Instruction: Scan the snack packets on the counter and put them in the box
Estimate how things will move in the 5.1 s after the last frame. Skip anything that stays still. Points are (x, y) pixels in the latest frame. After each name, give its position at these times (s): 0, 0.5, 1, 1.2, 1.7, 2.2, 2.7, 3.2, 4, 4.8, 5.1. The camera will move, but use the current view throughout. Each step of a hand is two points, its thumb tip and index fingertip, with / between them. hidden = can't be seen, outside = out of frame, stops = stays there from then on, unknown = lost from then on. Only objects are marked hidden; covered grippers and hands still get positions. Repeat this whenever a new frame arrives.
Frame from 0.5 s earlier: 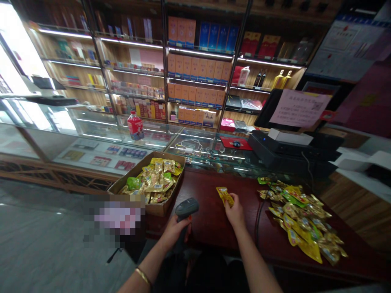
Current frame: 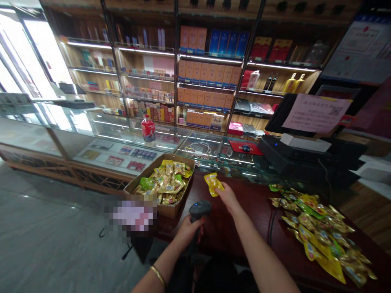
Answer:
yellow snack packet: (213, 184) (175, 167) stops
gold foil snack packet: (277, 203) (277, 203) (234, 205) (236, 205) (236, 205) (235, 205) (232, 205) (229, 206) (227, 207) (223, 209) (222, 209)
left hand: (207, 218)/(202, 225) (207, 219)/(202, 226) (208, 219)/(202, 227) (208, 219)/(203, 228) (206, 221)/(201, 234) (208, 222)/(205, 228) (207, 222)/(202, 234) (207, 222)/(202, 234) (206, 222)/(202, 231) (208, 222)/(203, 236) (210, 223)/(205, 235)
right hand: (214, 188)/(215, 183) (244, 187)/(251, 183) (234, 208)/(228, 201) (233, 211)/(235, 200) (233, 210)/(243, 198) (232, 210)/(241, 198) (231, 211)/(238, 197) (230, 212)/(235, 198) (228, 213)/(231, 199) (225, 215)/(226, 202) (225, 216)/(225, 202)

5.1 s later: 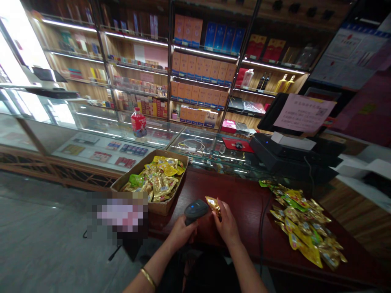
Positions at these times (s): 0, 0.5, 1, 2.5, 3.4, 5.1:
gold foil snack packet: (214, 205) (217, 204) (226, 201) (230, 204) (218, 193) hidden
left hand: (202, 219)/(196, 231) (199, 219)/(194, 229) (200, 222)/(195, 231) (203, 227)/(196, 235) (203, 226)/(199, 230) (200, 223)/(193, 232)
right hand: (216, 211)/(216, 198) (217, 209)/(222, 195) (225, 207)/(233, 193) (234, 206)/(235, 196) (221, 193)/(222, 184) (236, 191)/(238, 186)

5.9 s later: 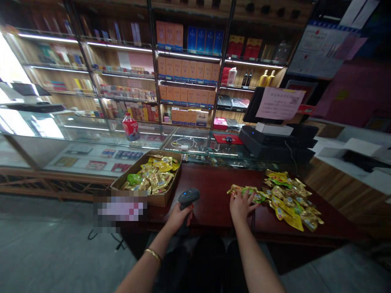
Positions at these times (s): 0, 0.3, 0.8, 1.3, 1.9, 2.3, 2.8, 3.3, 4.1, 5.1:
dark gray barcode scanner: (188, 199) (188, 198) (189, 199) (194, 202) stops
gold foil snack packet: (234, 190) (229, 187) (224, 191) (221, 190) (221, 194) (220, 195) (220, 195) (221, 196) hidden (217, 192)
left hand: (195, 205)/(192, 210) (195, 204)/(192, 209) (196, 205)/(193, 211) (200, 210)/(193, 219) (201, 211)/(195, 219) (202, 211)/(195, 220) (201, 211)/(194, 220) (202, 209)/(193, 220) (200, 209)/(193, 219) (200, 211)/(195, 217)
right hand: (235, 195)/(236, 191) (231, 191)/(230, 185) (232, 190)/(229, 186) (228, 192)/(226, 187) (227, 194)/(227, 189) stops

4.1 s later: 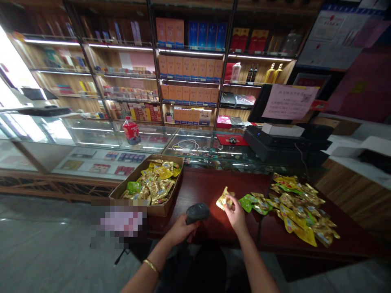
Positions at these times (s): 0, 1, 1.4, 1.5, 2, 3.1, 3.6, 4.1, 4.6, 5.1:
dark gray barcode scanner: (197, 214) (197, 214) (197, 214) (197, 214) (196, 211) (195, 211) (194, 211) (192, 211) stops
gold foil snack packet: hidden (221, 201) (222, 200) (221, 200) (221, 192) hidden hidden hidden hidden hidden
green snack packet: (247, 203) (247, 203) (247, 203) (247, 203) (247, 203) (230, 200) (222, 204) (220, 205) (189, 185) (155, 164)
left hand: (202, 222)/(195, 233) (202, 224)/(197, 230) (201, 223)/(197, 229) (202, 223)/(197, 229) (201, 219)/(198, 222) (200, 219)/(196, 224) (200, 219)/(196, 225) (197, 219)/(194, 227) (200, 216)/(196, 222) (198, 216)/(195, 222)

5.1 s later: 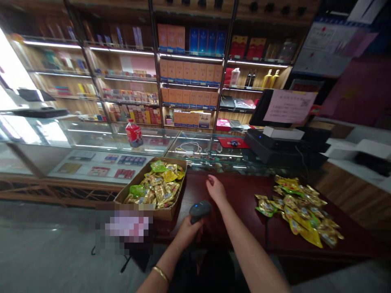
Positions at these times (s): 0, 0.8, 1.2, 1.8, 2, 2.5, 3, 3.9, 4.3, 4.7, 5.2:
gold foil snack packet: (264, 203) (227, 197) (225, 196) (221, 197) (220, 196) (221, 197) stops
right hand: (208, 181)/(209, 175) (227, 198)/(227, 192) (226, 203)/(226, 195) (221, 204)/(223, 193) (221, 204)/(223, 193) (222, 204)/(223, 193) (222, 204)/(222, 193) (222, 205)/(222, 193) (222, 205)/(221, 194) (222, 205)/(221, 194) (220, 206)/(217, 195)

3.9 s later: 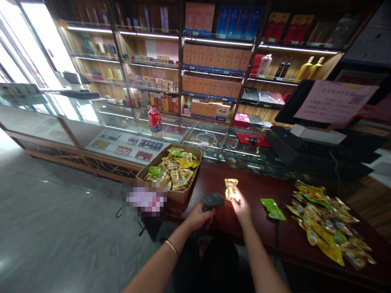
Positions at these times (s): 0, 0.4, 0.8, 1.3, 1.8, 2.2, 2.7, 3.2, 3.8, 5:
dark gray barcode scanner: (213, 202) (212, 202) (210, 201) (210, 200) (210, 202) (218, 207) (216, 201) (218, 198) (213, 198) (204, 201)
left hand: (218, 211)/(212, 218) (218, 210)/(212, 217) (215, 208)/(212, 214) (214, 207)/(212, 211) (219, 210)/(215, 214) (224, 211)/(221, 219) (224, 206)/(219, 217) (223, 207)/(219, 212) (219, 205)/(212, 209) (208, 208)/(206, 213)
right hand: (232, 198)/(233, 187) (232, 198)/(232, 187) (232, 198)/(232, 187) (230, 198)/(228, 188) (232, 197)/(232, 186) (229, 198)/(231, 185) (228, 198)/(227, 185) (227, 198)/(227, 185) (230, 196)/(235, 184) (259, 190)/(269, 188)

